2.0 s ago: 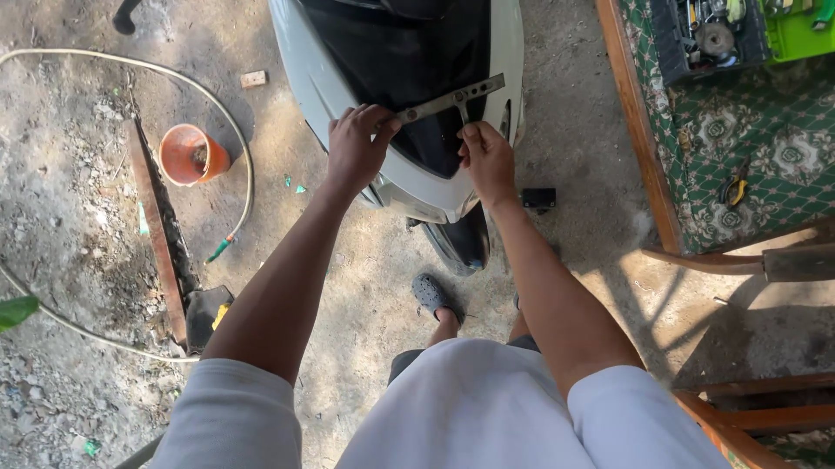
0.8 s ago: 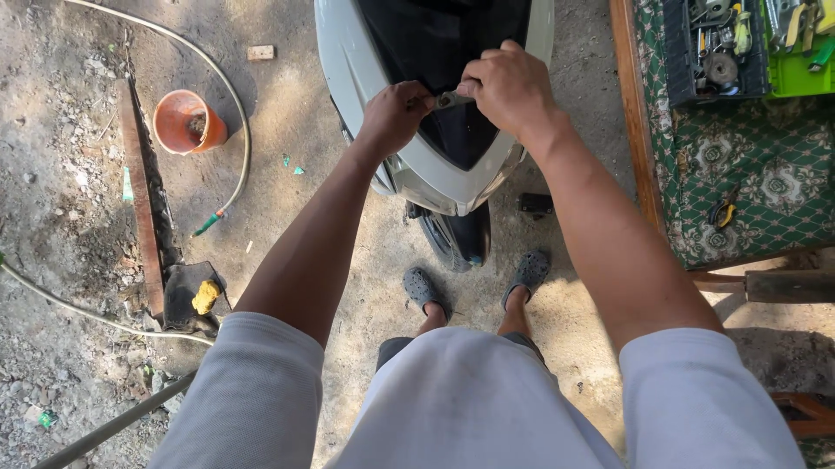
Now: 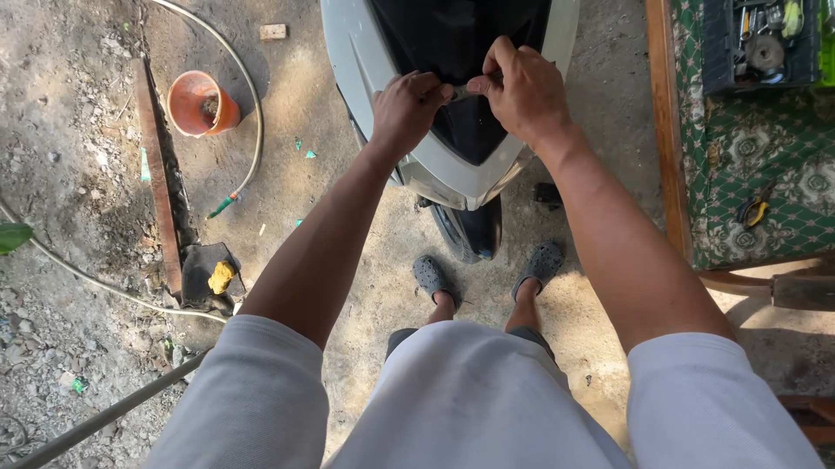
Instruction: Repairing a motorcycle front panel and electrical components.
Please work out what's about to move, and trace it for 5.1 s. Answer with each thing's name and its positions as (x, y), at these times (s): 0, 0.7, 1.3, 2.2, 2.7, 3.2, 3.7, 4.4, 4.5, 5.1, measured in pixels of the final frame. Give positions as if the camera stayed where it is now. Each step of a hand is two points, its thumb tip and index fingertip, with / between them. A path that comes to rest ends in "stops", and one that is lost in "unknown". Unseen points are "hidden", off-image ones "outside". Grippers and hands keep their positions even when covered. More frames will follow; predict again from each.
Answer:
small silver wrench: (462, 91) (460, 85) (457, 92) (471, 102) (481, 96) (557, 96) (554, 74) (566, 65) (573, 68) (576, 88)
left hand: (450, 89)/(438, 101) (437, 86)/(426, 86) (440, 102)/(438, 83) (436, 110)/(436, 103) (445, 107)/(450, 101) (486, 96)/(484, 73) (518, 90)/(514, 69) (522, 76)/(524, 50) (531, 83)/(536, 44) (517, 78)/(534, 82)
right hand: (465, 84)/(492, 72) (463, 85)/(478, 76) (456, 94)/(463, 87) (486, 101)/(490, 94) (502, 64)/(500, 73) (586, 97)/(572, 95) (578, 66)/(568, 69) (597, 66)/(584, 65) (612, 67)/(594, 63) (622, 60)/(583, 83)

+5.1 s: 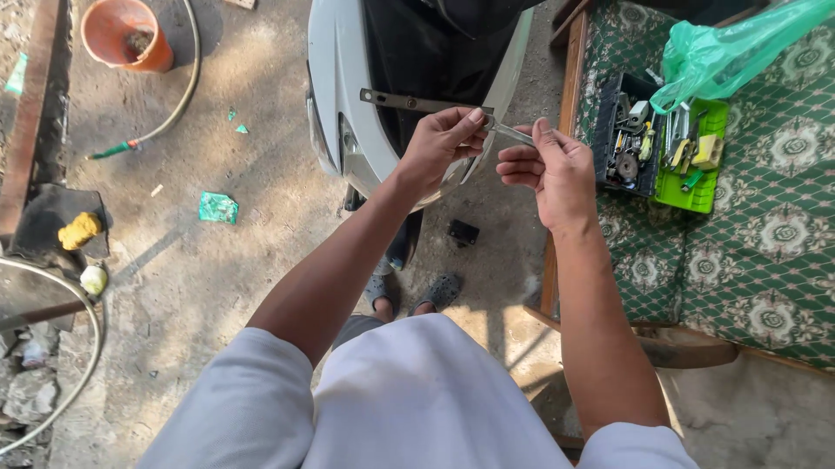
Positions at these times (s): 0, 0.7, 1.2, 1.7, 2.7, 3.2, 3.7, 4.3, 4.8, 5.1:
small silver wrench: (513, 133) (492, 151) (470, 103) (448, 96) (454, 100) (452, 104) (454, 106) (455, 109) stops
left hand: (475, 110)/(485, 120) (480, 135)/(486, 143) (423, 102)/(400, 45) (435, 96)/(400, 36) (445, 98)/(407, 41) (447, 103)/(410, 44) (445, 101)/(410, 44) (445, 103)/(408, 47) (452, 108)/(409, 51) (450, 109)/(406, 51)
right hand: (546, 121)/(518, 130) (492, 163)/(497, 155) (465, 108)/(470, 107) (452, 92)/(460, 88) (457, 96)/(471, 82) (458, 101)/(473, 88) (455, 103)/(478, 100) (459, 106)/(478, 110) (461, 112)/(481, 119) (457, 115)/(476, 122)

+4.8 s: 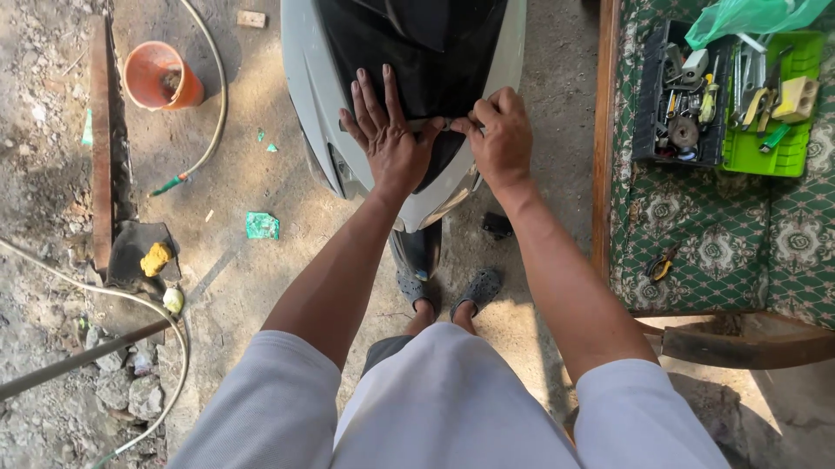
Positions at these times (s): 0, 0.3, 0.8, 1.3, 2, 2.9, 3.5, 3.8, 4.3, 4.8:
small silver wrench: (453, 124) (449, 126) (452, 131) (462, 126) (472, 136) (479, 139) (528, 199) (545, 190) (674, 162) (808, 131)
left hand: (444, 120)/(384, 72) (442, 121)/(381, 71) (440, 123)/(379, 74) (426, 143)/(428, 114) (429, 129)/(433, 121) (423, 136)/(429, 127) (413, 167)/(417, 131) (435, 151)/(430, 130) (597, 100)/(575, 117) (734, 100)/(719, 100)
right hand: (455, 122)/(477, 126) (451, 126)/(472, 130) (450, 132)/(466, 143) (466, 132)/(474, 131) (484, 146)/(489, 139) (477, 161)/(471, 160) (521, 205)/(517, 201) (536, 191)/(531, 192) (680, 155)/(668, 151) (793, 146)/(786, 133)

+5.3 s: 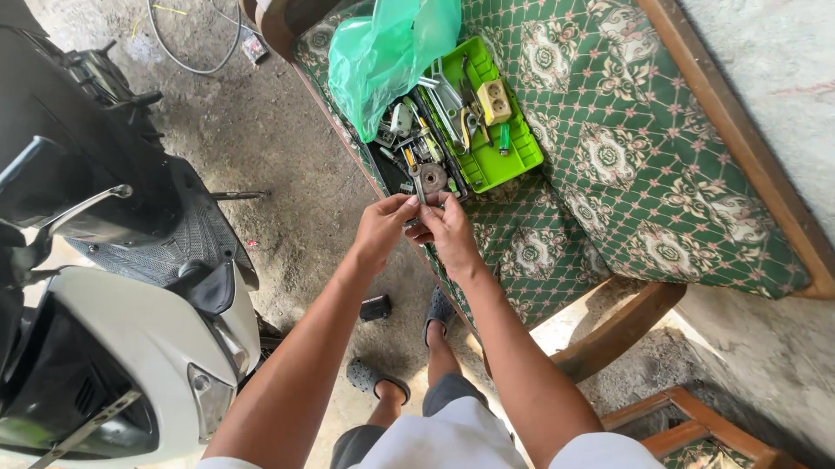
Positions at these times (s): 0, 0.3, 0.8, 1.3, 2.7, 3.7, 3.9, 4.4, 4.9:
small silver wrench: (420, 190) (449, 173) (481, 144) (476, 131) (481, 151) (481, 151) hidden hidden hidden
yellow electrical socket box: (493, 102) (493, 102) (493, 102) (493, 102) (498, 105) (401, 183) (367, 219) (261, 376) outside
left hand: (414, 199)/(421, 199) (415, 192)/(412, 184) (413, 181)/(408, 174) (417, 186)/(414, 180) (411, 185)/(407, 178) (395, 197)/(380, 163) (361, 223)/(360, 193) (279, 346)/(280, 333) (267, 404)/(242, 386)
right hand: (422, 205)/(420, 202) (452, 188)/(449, 184) (486, 164)/(487, 158) (463, 155)/(478, 147) (495, 133)/(520, 120) (459, 183)/(429, 188) (447, 196)/(418, 197) (408, 269)/(379, 262) (384, 366)/(351, 345)

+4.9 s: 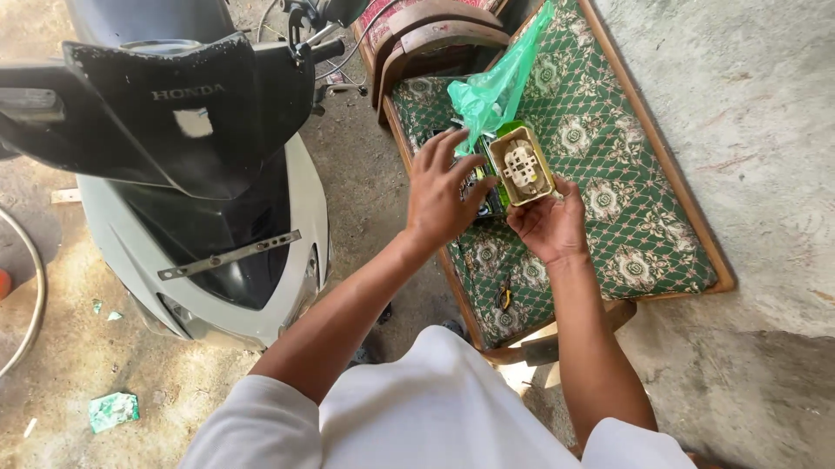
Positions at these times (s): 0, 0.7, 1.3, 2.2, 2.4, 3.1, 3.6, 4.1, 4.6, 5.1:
yellow electrical socket box: (521, 165) (571, 178) (570, 180) (618, 167) (545, 182) (486, 197) (508, 206) (512, 207) (512, 208) (524, 207)
left hand: (490, 178)/(478, 166) (569, 217)/(568, 214) (564, 183)/(564, 177) (449, 143)/(460, 141) (446, 136)/(494, 135) (435, 165)/(468, 161) (473, 177)/(495, 174) (473, 187)/(481, 177) (496, 206)/(493, 200) (440, 190)/(441, 195)
right hand: (561, 173)/(522, 180) (606, 192)/(568, 186) (610, 193)/(567, 193) (611, 205)/(624, 184) (545, 210)/(562, 178) (518, 205)/(504, 191) (544, 201)/(507, 214) (550, 200)/(511, 215) (551, 201)/(513, 210) (558, 200)/(518, 212)

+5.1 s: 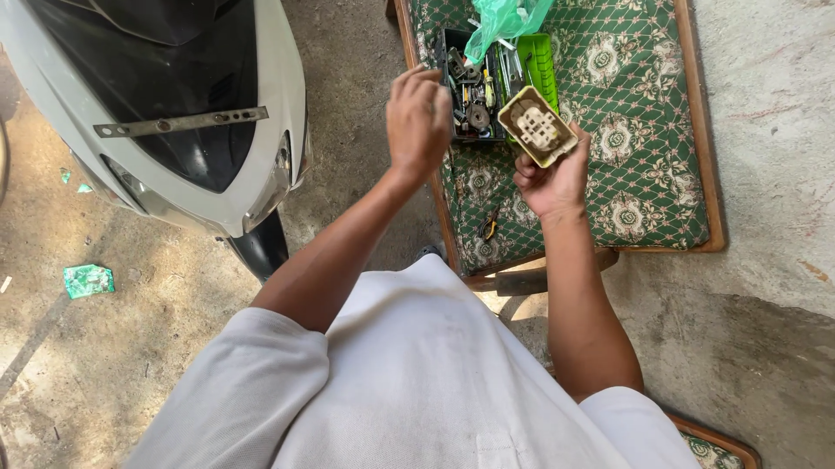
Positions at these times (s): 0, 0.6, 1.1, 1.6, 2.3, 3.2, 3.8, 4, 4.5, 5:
yellow electrical socket box: (536, 126) (536, 129) (528, 124) (526, 117) (489, 134) (471, 119) (484, 119) (488, 113) (478, 95) (479, 102)
left hand: (446, 93)/(446, 99) (452, 111)/(453, 104) (469, 122)/(510, 96) (476, 128)/(487, 114) (475, 102)/(493, 136) (450, 95)/(477, 117) (462, 90)/(491, 119) (464, 90)/(494, 111) (444, 72)/(482, 88) (448, 77)/(484, 89)
right hand: (576, 122)/(529, 130) (582, 121)/(530, 128) (575, 119)/(531, 124) (575, 113)/(536, 117) (541, 107)/(514, 136) (460, 162)/(463, 133) (505, 140)/(502, 131) (487, 147)/(486, 130) (498, 132)/(506, 118) (487, 122)/(496, 92)

